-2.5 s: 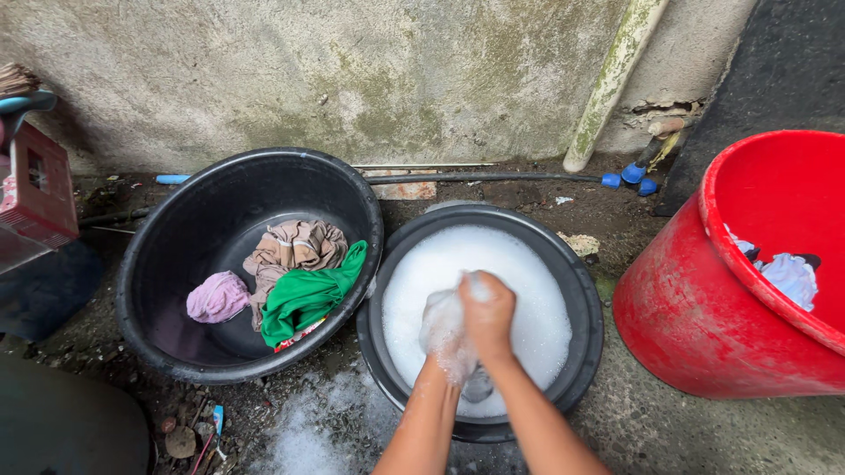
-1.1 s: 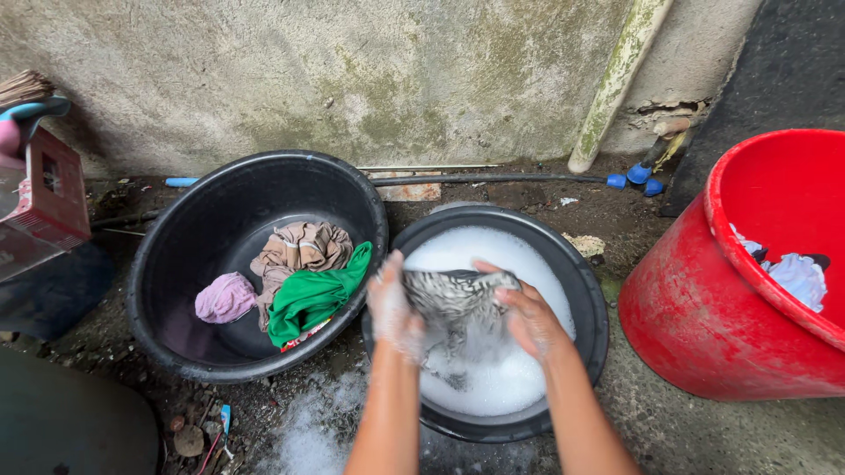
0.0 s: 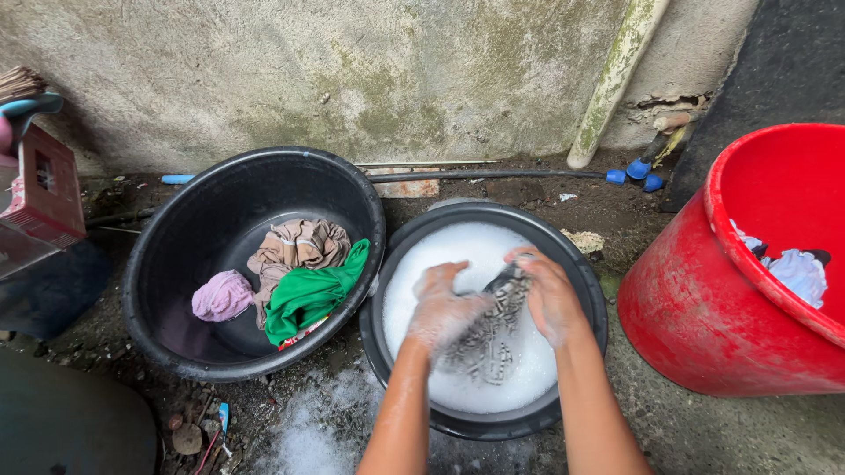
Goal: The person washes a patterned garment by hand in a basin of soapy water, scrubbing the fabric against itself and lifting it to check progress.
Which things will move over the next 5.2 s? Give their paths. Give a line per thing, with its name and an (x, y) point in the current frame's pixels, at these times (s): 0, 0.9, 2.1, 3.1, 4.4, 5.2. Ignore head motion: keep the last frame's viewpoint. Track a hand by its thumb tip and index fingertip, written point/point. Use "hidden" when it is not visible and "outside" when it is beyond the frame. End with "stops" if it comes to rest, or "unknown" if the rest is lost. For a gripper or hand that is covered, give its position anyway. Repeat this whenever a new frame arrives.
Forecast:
black and white patterned garment: (488, 323) (436, 320) (433, 263) (460, 289) (455, 305) (489, 322)
left hand: (483, 291)/(461, 261) (418, 286)/(427, 289) (403, 226)/(416, 217) (417, 242)/(393, 253) (430, 280)/(442, 287) (463, 298)/(448, 283)
right hand: (528, 262)/(520, 257) (401, 320)/(396, 302) (458, 322)/(464, 324) (535, 261)/(527, 258) (450, 297)/(440, 273) (519, 265)/(516, 276)

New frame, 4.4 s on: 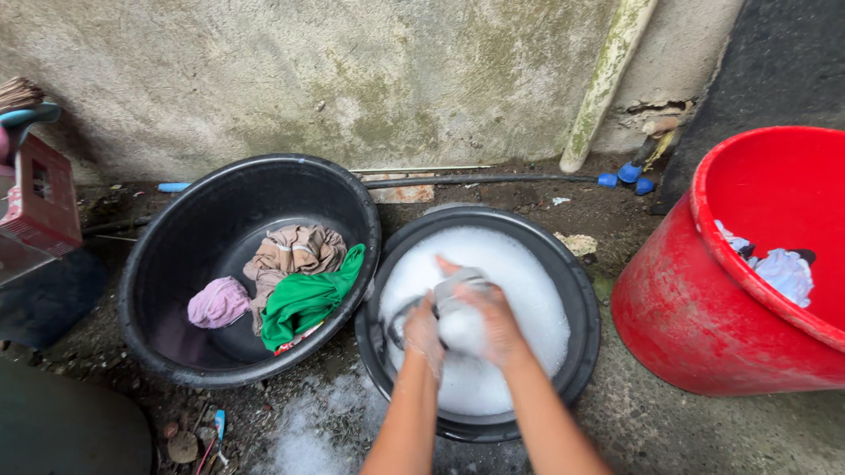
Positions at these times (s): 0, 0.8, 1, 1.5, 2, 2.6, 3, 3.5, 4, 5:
black and white patterned garment: (452, 306) (485, 323) (483, 324) (458, 303) (454, 303) (475, 326) (437, 291) (427, 317) (487, 314) (445, 302)
left hand: (427, 282)/(439, 289) (459, 299)/(444, 285) (493, 317)/(469, 288) (409, 255)/(414, 250) (442, 290)/(459, 286) (482, 301)/(481, 296) (399, 230)/(410, 236) (425, 295)/(434, 292) (486, 288)/(481, 284) (428, 261)/(427, 260)
right hand: (446, 298)/(436, 275) (514, 266)/(512, 277) (494, 255)/(482, 274) (487, 292)/(477, 278) (454, 281)/(458, 281) (483, 255)/(479, 277) (473, 306)/(477, 294) (387, 331)/(395, 324) (498, 273)/(496, 275) (456, 297)/(454, 283)

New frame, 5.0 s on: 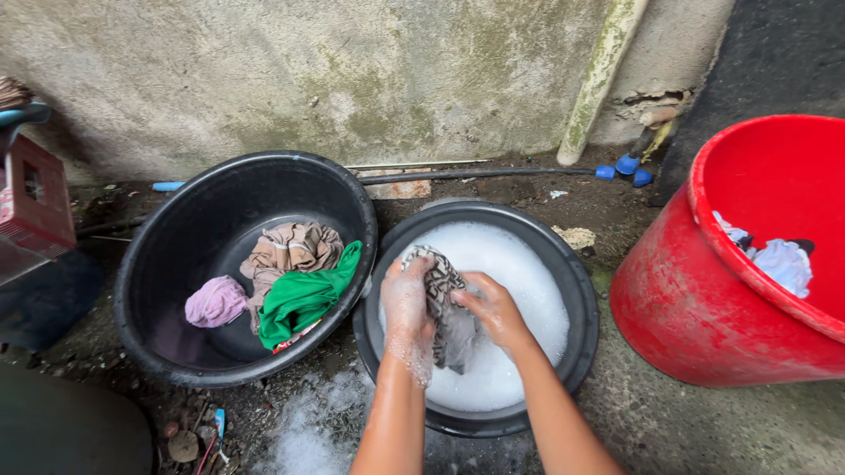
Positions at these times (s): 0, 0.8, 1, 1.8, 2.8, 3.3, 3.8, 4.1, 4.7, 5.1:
black and white patterned garment: (444, 301) (453, 311) (475, 333) (450, 301) (480, 326) (469, 308) (456, 277) (439, 285) (412, 303) (415, 300)
left hand: (425, 260)/(425, 258) (436, 286)/(452, 293) (466, 290)/(468, 291) (397, 250)/(399, 245) (477, 267)/(468, 281) (480, 254)/(461, 268) (384, 300)/(371, 290) (389, 258)/(372, 259) (424, 262)/(418, 256) (399, 258)/(401, 258)
right hand: (455, 295)/(452, 281) (441, 282)/(443, 288) (477, 274)/(482, 285) (481, 307)/(479, 300) (493, 275)/(488, 274) (492, 248)/(492, 238) (583, 178)/(585, 184) (529, 220)/(531, 215) (431, 278)/(427, 274) (438, 284)/(444, 280)

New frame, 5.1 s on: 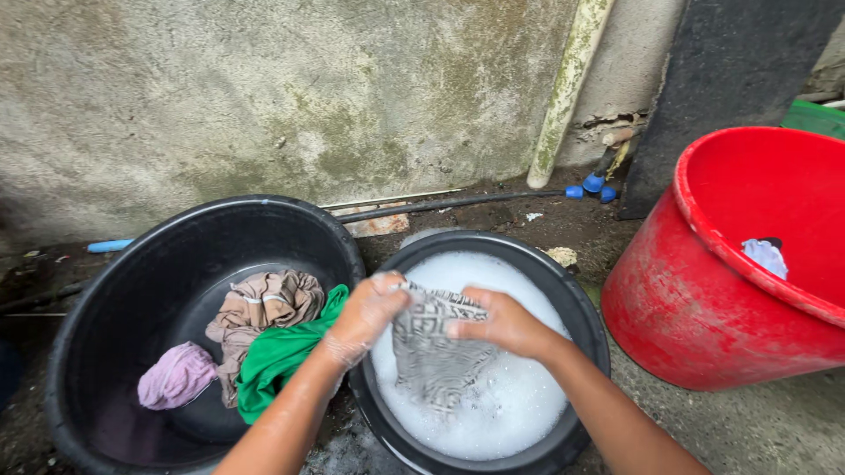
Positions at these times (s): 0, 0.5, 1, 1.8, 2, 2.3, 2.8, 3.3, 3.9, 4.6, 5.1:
black and white patterned garment: (436, 343) (427, 342) (470, 360) (447, 303) (456, 343) (447, 359) (470, 366) (469, 356) (485, 326) (456, 345) (464, 366)
left hand: (414, 299)/(414, 299) (424, 301)/(438, 308) (455, 309)/(453, 317) (412, 221)/(434, 233) (426, 288)/(437, 299) (444, 333)/(454, 335) (462, 324)/(458, 330) (466, 309)/(473, 305) (474, 348)/(457, 369) (424, 276)/(428, 286) (456, 332)/(462, 335)
right hand: (459, 323)/(463, 317) (410, 341)/(406, 299) (469, 286)/(474, 292) (482, 327)/(478, 318) (458, 331)/(463, 284) (427, 361)/(432, 345) (487, 337)/(480, 332) (481, 334)/(490, 310) (498, 246)/(496, 247) (478, 329)/(479, 296) (458, 331)/(465, 336)

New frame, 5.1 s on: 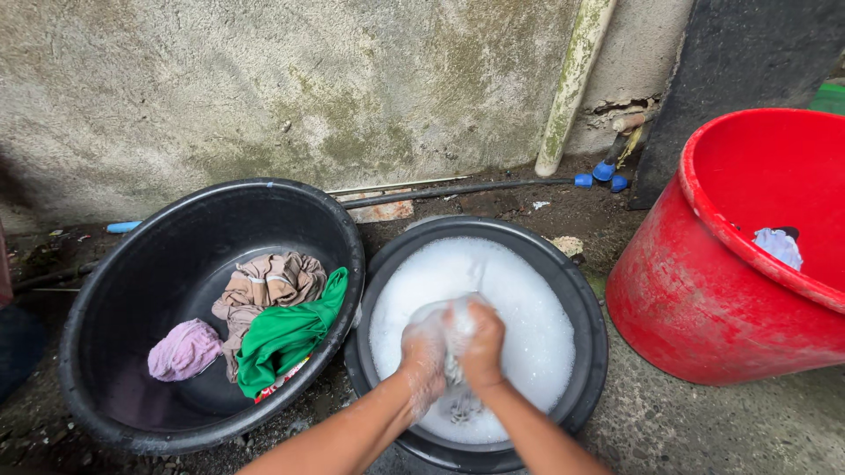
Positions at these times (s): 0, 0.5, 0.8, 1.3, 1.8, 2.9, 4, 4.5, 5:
black and white patterned garment: (454, 350) (469, 359) (461, 326) (445, 337) (463, 355) (442, 339) (455, 337) (465, 345) (462, 346)
left hand: (448, 315)/(454, 320) (479, 352)/(452, 297) (475, 288)/(463, 284) (438, 314)/(436, 324) (449, 311)/(445, 301) (428, 311)/(439, 321) (418, 271)/(430, 283) (456, 309)/(455, 306) (480, 311)/(485, 304)
right hand: (449, 314)/(455, 319) (479, 292)/(481, 311) (476, 312)/(478, 296) (401, 330)/(404, 328) (471, 284)/(481, 301) (409, 333)/(413, 331) (480, 313)/(472, 281) (469, 292)/(467, 289) (494, 294)/(471, 294)

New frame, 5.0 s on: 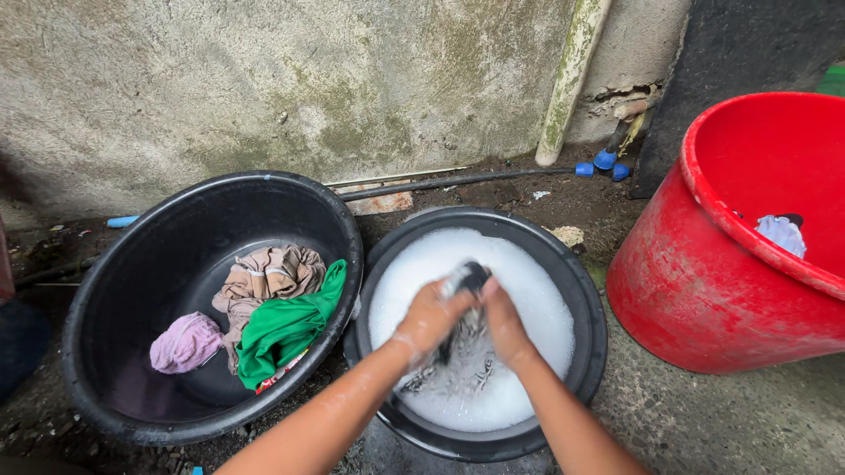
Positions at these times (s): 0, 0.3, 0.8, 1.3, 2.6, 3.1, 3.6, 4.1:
black and white patterned garment: (459, 336) (450, 327) (455, 334) (478, 323) (448, 328) (474, 306) (446, 328) (431, 321)
left hand: (477, 301)/(482, 295) (423, 254)/(439, 264) (454, 304)/(464, 305) (462, 309)/(435, 281) (462, 268)/(452, 297) (398, 308)/(391, 294) (447, 285)/(454, 289) (421, 271)/(434, 282)
right hand: (493, 285)/(469, 285) (476, 309)/(472, 294) (453, 310)/(453, 299) (514, 277)/(503, 288) (452, 318)/(457, 288) (530, 251)/(531, 230) (462, 291)/(465, 270) (414, 319)/(425, 268)

